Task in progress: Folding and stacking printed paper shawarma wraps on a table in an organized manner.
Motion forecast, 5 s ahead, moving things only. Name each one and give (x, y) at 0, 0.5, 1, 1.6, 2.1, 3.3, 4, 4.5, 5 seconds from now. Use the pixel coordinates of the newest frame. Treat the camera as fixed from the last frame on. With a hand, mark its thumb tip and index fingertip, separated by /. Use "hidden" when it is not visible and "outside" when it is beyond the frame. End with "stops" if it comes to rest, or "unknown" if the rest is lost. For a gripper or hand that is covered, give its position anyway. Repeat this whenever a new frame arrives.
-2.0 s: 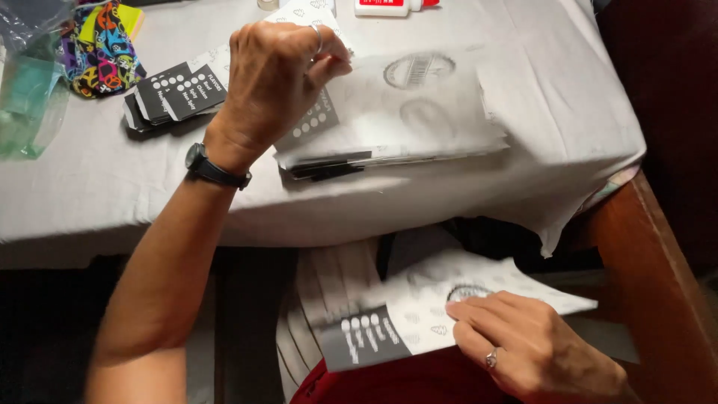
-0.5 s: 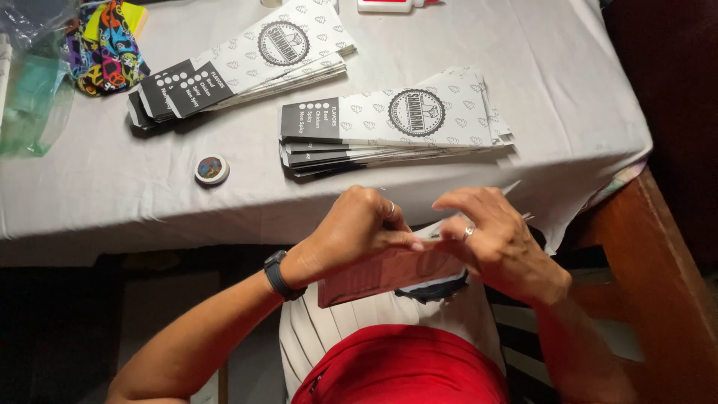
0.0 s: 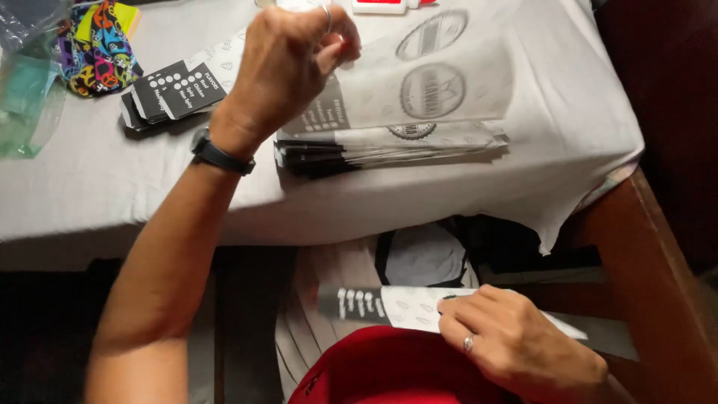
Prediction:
bunch of printed shawarma wrappers: (438, 312) (420, 239) (411, 247) (419, 250) (428, 331) (420, 248) (424, 255) (417, 255) (411, 261)
printed shawarma wrapper: (398, 79) (390, 108) (390, 108) (390, 108) hidden hidden hidden hidden hidden
printed shawarma wrapper: hidden hidden hidden (408, 181) (398, 100) (381, 110) hidden hidden hidden
printed shawarma wrapper: hidden hidden hidden hidden hidden (415, 203) (384, 105) (377, 109) (377, 109)
left hand: (357, 53)/(352, 51) (417, 199)/(394, 187) (407, 231)/(404, 230) (397, 165)/(395, 165) (362, 81)/(351, 88) (404, 200)/(400, 199) (372, 132)/(368, 120) (402, 236)/(398, 238) (406, 238)/(404, 240)
right hand: (454, 327)/(452, 333) (450, 239)/(445, 242) (441, 229)/(429, 218) (436, 264)/(453, 257) (441, 308)/(446, 321) (437, 249)/(447, 244) (454, 250)/(443, 260) (433, 230)/(425, 222) (430, 232)/(439, 239)

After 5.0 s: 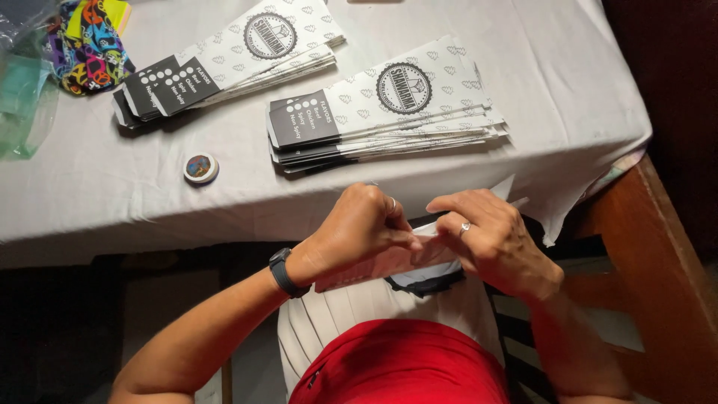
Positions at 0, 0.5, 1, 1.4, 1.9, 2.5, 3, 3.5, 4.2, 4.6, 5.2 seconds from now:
bunch of printed shawarma wrappers: (413, 256) (414, 286) (420, 264) (416, 255) (408, 256) (423, 296) (424, 242) (410, 259) (429, 262) (522, 137) (359, 108)
printed shawarma wrapper: hidden (402, 94) (382, 112) (369, 103) (369, 103) hidden hidden hidden hidden hidden hidden
printed shawarma wrapper: hidden hidden hidden hidden hidden (388, 69) (377, 99) (377, 99) (377, 99) hidden hidden
printed shawarma wrapper: hidden hidden hidden hidden hidden hidden hidden hidden (389, 182) (260, 133) (232, 149)
left hand: (408, 232)/(406, 235) (366, 47)/(358, 53) (331, 105)/(341, 119) (414, 223)/(393, 196) (409, 234)/(408, 236) (352, 41)/(339, 44) (429, 232)/(396, 223) (403, 235)/(399, 235) (370, 164)/(361, 170) (179, 119)/(166, 125) (152, 172)/(133, 171)
right hand: (432, 227)/(441, 233) (453, 333)/(459, 332) (457, 249)/(452, 264) (453, 237)/(442, 246) (434, 232)/(427, 222) (443, 310)/(446, 312) (452, 236)/(449, 247) (435, 235)/(429, 221) (456, 294)/(457, 283) (571, 174)/(567, 141) (431, 100)/(428, 100)

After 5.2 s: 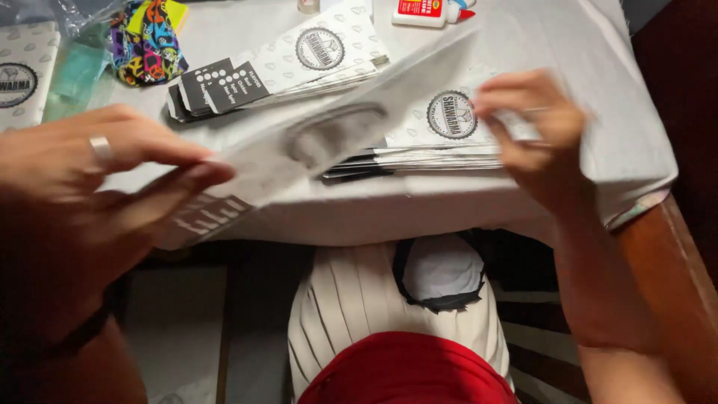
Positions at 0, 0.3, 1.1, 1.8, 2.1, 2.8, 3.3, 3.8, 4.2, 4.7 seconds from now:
printed shawarma wrapper: (303, 146) (391, 205) (428, 96) hidden hidden hidden hidden hidden hidden hidden
printed shawarma wrapper: hidden hidden (511, 277) (435, 109) (426, 118) stops
bunch of printed shawarma wrappers: hidden hidden hidden hidden hidden hidden hidden (15, 112) (99, 90) (432, 153)
left hand: (231, 159)/(215, 157) (366, 192)/(347, 179) (417, 61)/(411, 63) (326, 39)/(330, 56) (399, 189)/(398, 87) (430, 178)/(417, 90) (412, 148)/(405, 97) (63, 131)/(24, 111) (67, 97)/(75, 90) (404, 212)/(392, 151)
right hand: (481, 119)/(478, 119) (433, 216)/(446, 178) (541, 342)/(539, 336) (454, 131)/(459, 127) (454, 186)/(427, 77) (456, 182)/(431, 90) (464, 151)/(467, 104) (554, 114)/(532, 96) (561, 105)/(567, 82) (517, 134)/(540, 92)

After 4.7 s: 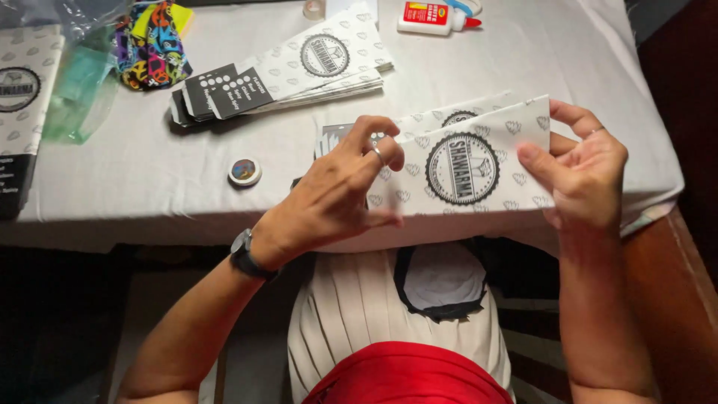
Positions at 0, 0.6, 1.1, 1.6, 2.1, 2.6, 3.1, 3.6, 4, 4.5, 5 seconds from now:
bunch of printed shawarma wrappers: (432, 168) (432, 154) (433, 172) (475, 361) (450, 271) (433, 257) (432, 257) (449, 359) (445, 267) (435, 252) (445, 262)
printed shawarma wrapper: hidden hidden hidden (421, 111) (420, 129) (420, 129) (420, 129) hidden hidden hidden hidden
printed shawarma wrapper: hidden hidden hidden hidden hidden hidden hidden (438, 110) (419, 128) stops
left hand: (403, 228)/(393, 168) (405, 135)/(399, 136) (421, 143)/(410, 139) (389, 74)/(377, 77) (430, 207)/(421, 186) (423, 245)/(417, 242) (430, 222)/(422, 219) (410, 74)/(398, 88) (446, 214)/(424, 200) (419, 243)/(414, 243) (430, 225)/(427, 224)
right hand: (517, 150)/(541, 109) (535, 115)/(541, 96) (438, 147)/(457, 140) (484, 352)/(494, 362) (461, 264)/(475, 268) (454, 240)/(445, 235) (455, 249)/(464, 252) (465, 326)/(469, 341) (488, 257)/(476, 272) (458, 246)/(450, 239) (457, 261)/(471, 265)

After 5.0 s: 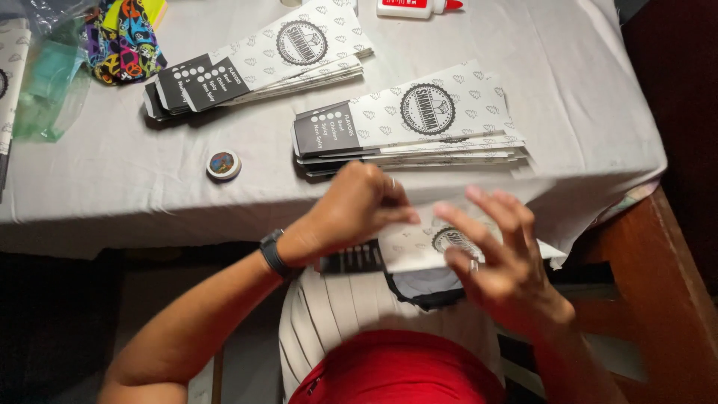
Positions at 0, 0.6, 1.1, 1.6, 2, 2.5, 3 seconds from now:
bunch of printed shawarma wrappers: (417, 249) (422, 313) (401, 263) outside outside outside outside
printed shawarma wrapper: (432, 204) (417, 119) (392, 119) stops
left hand: (413, 213)/(411, 212) (395, 116)/(381, 119) (409, 295)/(401, 249) (69, 174)/(30, 96) (38, 137)/outside (375, 200)/(383, 91) (366, 171)/(367, 132)
right hand: (438, 249)/(453, 252) (455, 300)/(450, 318) (456, 246)/(441, 262) (404, 129)/(399, 68) (419, 149)/(403, 82) (458, 188)/(410, 89) (461, 177)/(426, 90)

